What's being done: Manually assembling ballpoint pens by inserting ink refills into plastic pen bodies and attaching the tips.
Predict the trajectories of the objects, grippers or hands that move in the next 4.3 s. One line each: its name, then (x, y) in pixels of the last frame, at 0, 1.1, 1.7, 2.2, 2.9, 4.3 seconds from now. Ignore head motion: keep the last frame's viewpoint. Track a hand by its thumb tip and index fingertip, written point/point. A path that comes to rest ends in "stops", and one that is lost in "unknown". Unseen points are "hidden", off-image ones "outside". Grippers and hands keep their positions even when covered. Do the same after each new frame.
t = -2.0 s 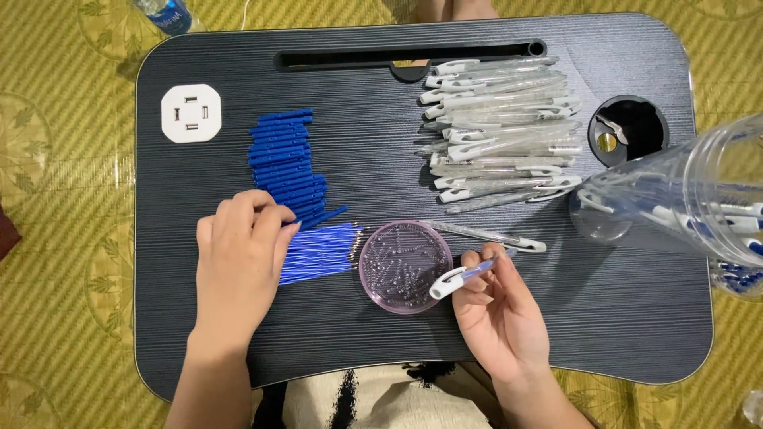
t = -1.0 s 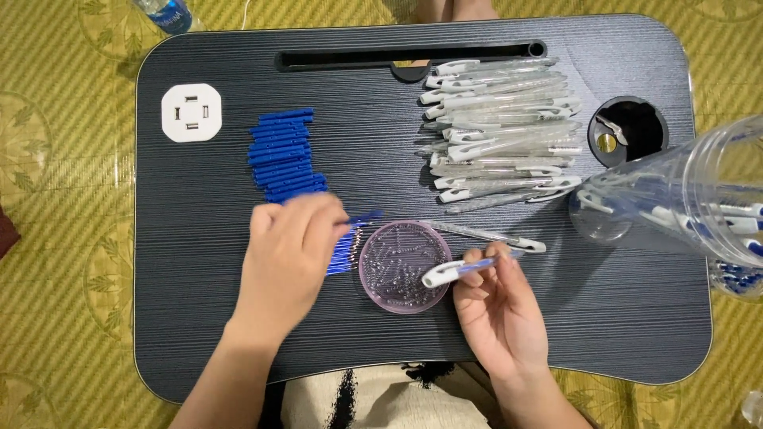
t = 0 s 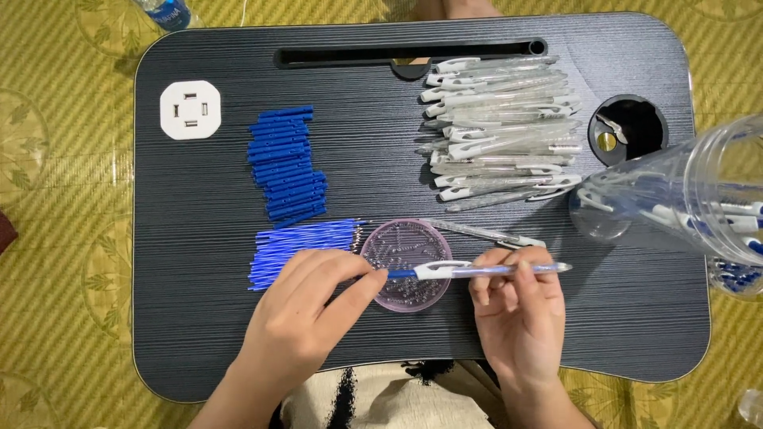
clear pen body with white clip: (484, 234) (484, 234) (483, 229) (562, 264) (470, 282) (470, 282)
left hand: (375, 293)/(381, 280) (392, 371)/(388, 291) (364, 297)/(365, 266) (392, 265)/(393, 255) (426, 329)/(415, 291) (388, 328)/(342, 250)
right hand: (522, 266)/(514, 272) (755, 360)/outside (505, 256)/(516, 212) (532, 259)/(533, 251) (486, 275)/(463, 278) (491, 266)/(470, 264)

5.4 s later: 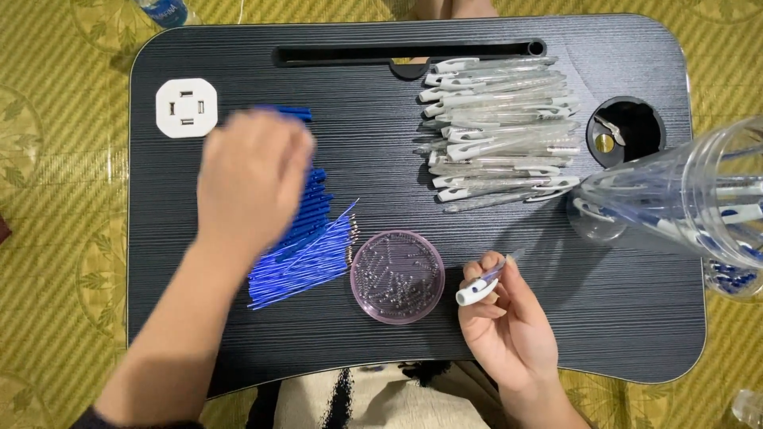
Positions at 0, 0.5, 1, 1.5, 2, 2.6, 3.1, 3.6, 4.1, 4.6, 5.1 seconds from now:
clear pen body with white clip: (489, 280) (499, 271) (496, 270) (497, 268) (503, 269) (481, 293) (477, 295) (503, 288) (480, 303) (471, 302) (466, 317)
blue plastic pen plunger: hidden (396, 362) hidden hidden hidden (359, 283) (370, 288) (414, 288) (397, 305) (405, 313) (377, 322)
left hand: (307, 139)/(300, 135) (362, 389)/(375, 358) (403, 388)/(412, 376) (395, 386)/(403, 379) (404, 414)/(416, 400) (357, 289)/(339, 249) (369, 296)/(359, 274) (401, 301)/(407, 287) (404, 310)/(392, 299) (388, 322)/(384, 320) (364, 338)/(356, 320)
right hand: (511, 265)/(492, 261) (521, 257)/(505, 253) (517, 257)/(502, 255) (518, 255)/(501, 251) (524, 258)/(509, 254) (491, 293)/(478, 284) (487, 293)/(475, 285) (513, 285)/(498, 278) (488, 299)/(480, 309) (486, 287)/(476, 303) (469, 329)/(466, 306)

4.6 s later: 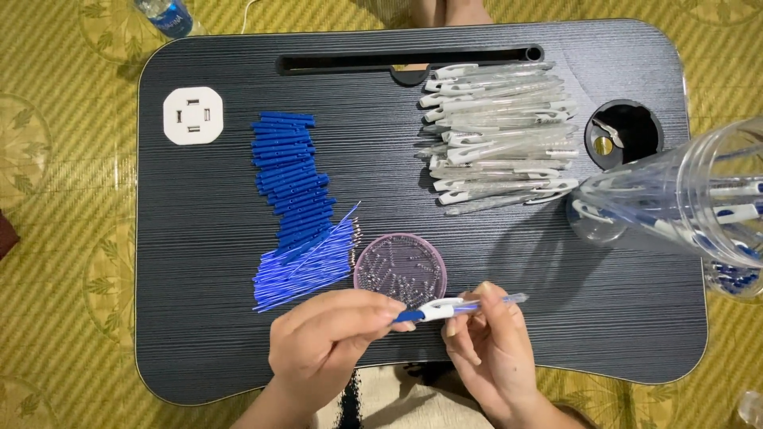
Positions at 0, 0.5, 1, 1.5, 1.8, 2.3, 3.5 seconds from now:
clear pen body with white clip: (472, 305) (466, 320) (493, 344) (482, 313) (471, 373) (458, 323) (443, 318)
blue plastic pen plunger: (407, 316) (379, 325) (386, 318) (396, 334) (367, 322) (346, 302) (354, 308)
left hand: (389, 324)/(386, 323) (366, 340)/(358, 322) (368, 316)/(369, 305) (399, 355)/(381, 329) (342, 287)/(339, 334) (318, 281)/(322, 314) (369, 312)/(364, 300)
right hand: (487, 291)/(478, 306) (470, 332)/(467, 308) (483, 356)/(485, 337) (485, 316)/(471, 307) (447, 381)/(449, 383) (484, 334)/(507, 320) (498, 334)/(496, 327)

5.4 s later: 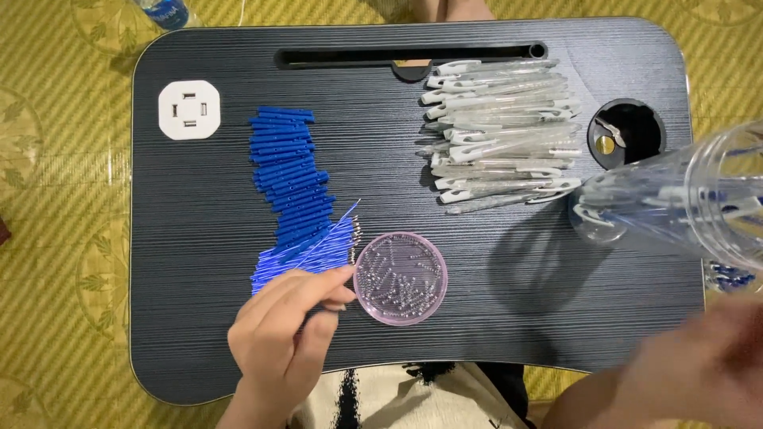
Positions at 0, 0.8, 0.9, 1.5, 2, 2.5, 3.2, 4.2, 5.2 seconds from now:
pile of clear pen bodies: (501, 136) (497, 147) (498, 153) (493, 162) stops
clear pen body with white clip: hidden hidden hidden (511, 259) (541, 279) (499, 273) (472, 275) (496, 278) (492, 268)
left hand: (334, 308)/(347, 269) (342, 265)/(343, 242) (341, 262)/(341, 240) (372, 272)/(378, 262) (384, 275)/(394, 262) (405, 284)/(404, 278) (412, 299)/(411, 277) (394, 301)/(402, 273) (351, 265)/(341, 252)
right hand: (733, 301)/(728, 298) (443, 150)/(471, 88) (443, 168)/(469, 104) (509, 276)/(500, 250) (540, 282)/(552, 269) (513, 274)/(514, 264) (490, 273)/(488, 269) (503, 280)/(508, 268) (519, 263)/(506, 251)

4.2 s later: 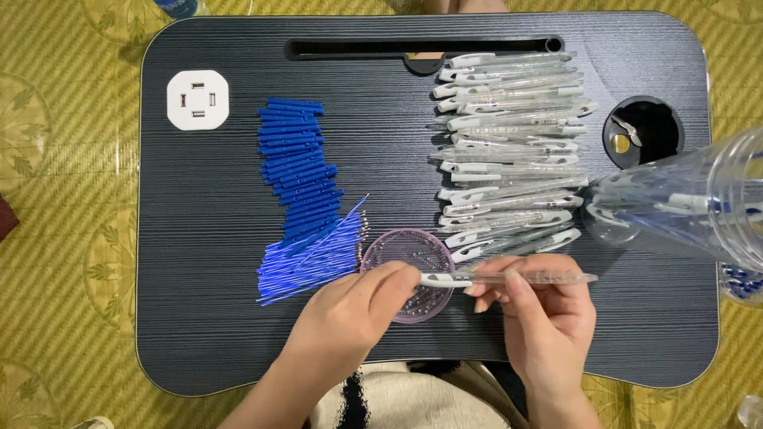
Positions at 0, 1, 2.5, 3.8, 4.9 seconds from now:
clear pen body with white clip: (508, 279) (502, 268) (498, 267) (499, 265) (485, 274)
thin blue ink refill: (328, 234) (328, 234) (407, 287) hidden hidden
blue plastic pen plunger: hidden hidden hidden (303, 243) (378, 276)
left hand: (402, 299)/(411, 272) (359, 262)/(349, 249) (367, 306)/(364, 292) (305, 254)/(295, 238) (358, 293)/(368, 270)
right hand: (515, 282)/(521, 269) (530, 264)/(518, 251) (525, 259)/(519, 257) (527, 261)/(515, 248) (508, 269)/(507, 265)

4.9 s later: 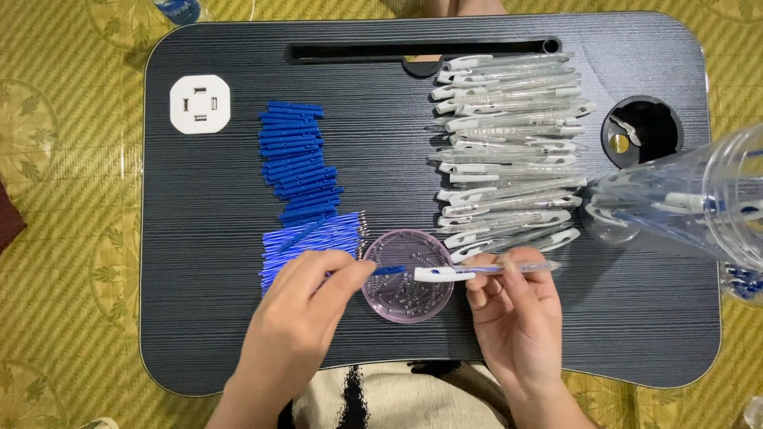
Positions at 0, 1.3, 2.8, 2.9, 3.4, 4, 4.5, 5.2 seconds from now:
clear pen body with white clip: (532, 248) (532, 248) (532, 248) (532, 248) (521, 262) (532, 269) (509, 268) (495, 274)
left hand: (359, 288)/(369, 266) (366, 333)/(356, 290) (286, 245)/(279, 229) (288, 238)/(283, 222) (340, 247)/(337, 232) (408, 261)/(415, 247) (408, 278)/(413, 277) (315, 251)/(310, 234)
right hand: (510, 266)/(509, 262) (729, 351)/(737, 348) (678, 307)/(685, 298) (568, 291)/(573, 281) (507, 284)/(507, 263) (551, 269)/(563, 262) (536, 264)/(538, 256) (528, 261)/(518, 260)

